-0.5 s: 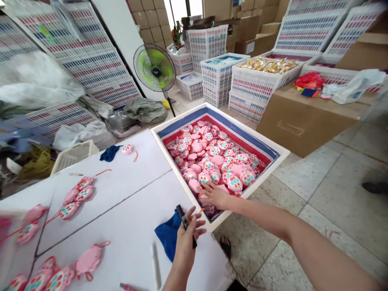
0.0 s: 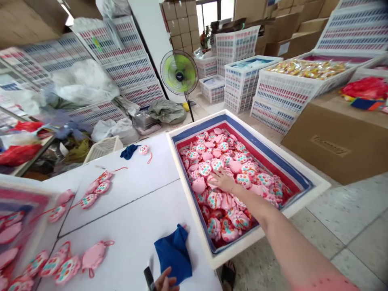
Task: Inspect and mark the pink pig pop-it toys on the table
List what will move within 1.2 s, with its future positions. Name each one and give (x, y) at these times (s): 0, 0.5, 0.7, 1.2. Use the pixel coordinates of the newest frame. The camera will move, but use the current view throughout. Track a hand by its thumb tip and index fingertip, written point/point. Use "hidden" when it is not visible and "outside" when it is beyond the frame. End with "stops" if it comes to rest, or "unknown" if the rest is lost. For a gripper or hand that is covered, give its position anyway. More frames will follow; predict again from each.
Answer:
black marker pen: (178, 265) (173, 269) (172, 271) (171, 277)
right hand: (217, 184)/(208, 182) (238, 210)/(226, 195) (255, 207)/(239, 196) (240, 181)/(235, 176)

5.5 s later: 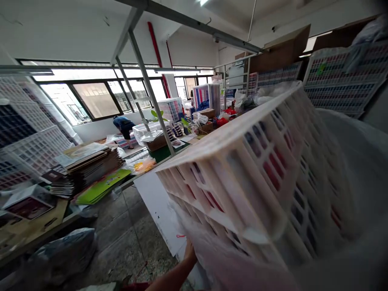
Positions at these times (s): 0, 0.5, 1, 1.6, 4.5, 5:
white crate with plastic liner: hidden (199, 154) (187, 158) (169, 156) stops

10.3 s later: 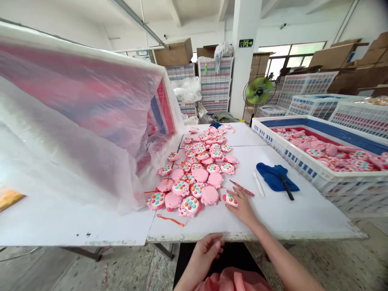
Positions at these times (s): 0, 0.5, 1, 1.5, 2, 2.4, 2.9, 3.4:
pink pig pop-it toy: (230, 200) (231, 211) (235, 208) (237, 209) (234, 205) (234, 207) (235, 207) hidden
left hand: (222, 240)/(224, 235) (224, 203)/(228, 201) (244, 217)/(229, 194) (242, 218)/(229, 193) (236, 208)/(227, 193) (242, 221)/(231, 196) (221, 196)/(223, 205) (217, 199)/(216, 186)
right hand: (229, 203)/(228, 191) (240, 207)/(237, 197) (244, 203)/(237, 201) (241, 206)/(238, 200) (240, 212)/(239, 196) (244, 207)/(235, 203) (240, 204)/(236, 208) (262, 172)/(259, 169)

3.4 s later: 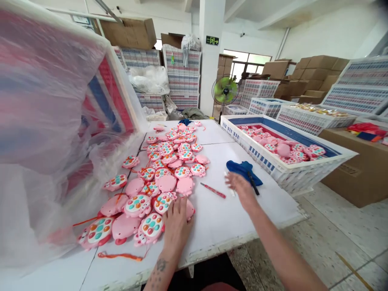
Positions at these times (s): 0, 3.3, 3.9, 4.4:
pink pig pop-it toy: (185, 210) hidden (202, 233) (199, 227)
left hand: (187, 215)/(186, 198) (163, 236)/(157, 229) unknown

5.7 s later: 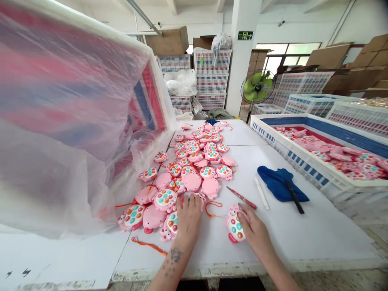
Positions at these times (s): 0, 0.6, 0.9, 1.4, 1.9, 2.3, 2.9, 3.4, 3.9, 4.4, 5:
pink pig pop-it toy: (236, 225) (250, 222) (250, 222) (250, 222) (250, 222) (250, 222) (250, 222) (250, 222) (247, 222) (235, 232) (243, 231)
pink pig pop-it toy: (193, 202) (217, 230) (218, 232) (218, 234) (219, 237) (219, 235) (218, 235) (243, 237) (198, 229) (199, 233) (193, 229)
left hand: (198, 208)/(199, 195) (213, 234)/(204, 211) (214, 235)/(209, 214) (227, 254)/(210, 214) (227, 255)/(212, 216) (220, 243)/(210, 215) (223, 250)/(209, 216) (255, 258)/(239, 215) (198, 225)/(212, 226) (199, 229)/(211, 226) (184, 226)/(198, 211)
right hand: (239, 215)/(237, 205) (228, 225)/(221, 215) (225, 228)/(219, 217) (224, 231)/(218, 220) (223, 232)/(218, 220) (232, 226)/(220, 218) (226, 231)/(219, 219) (248, 224)/(242, 218) (247, 222)/(244, 207) (249, 217)/(233, 211) (265, 217)/(240, 210)

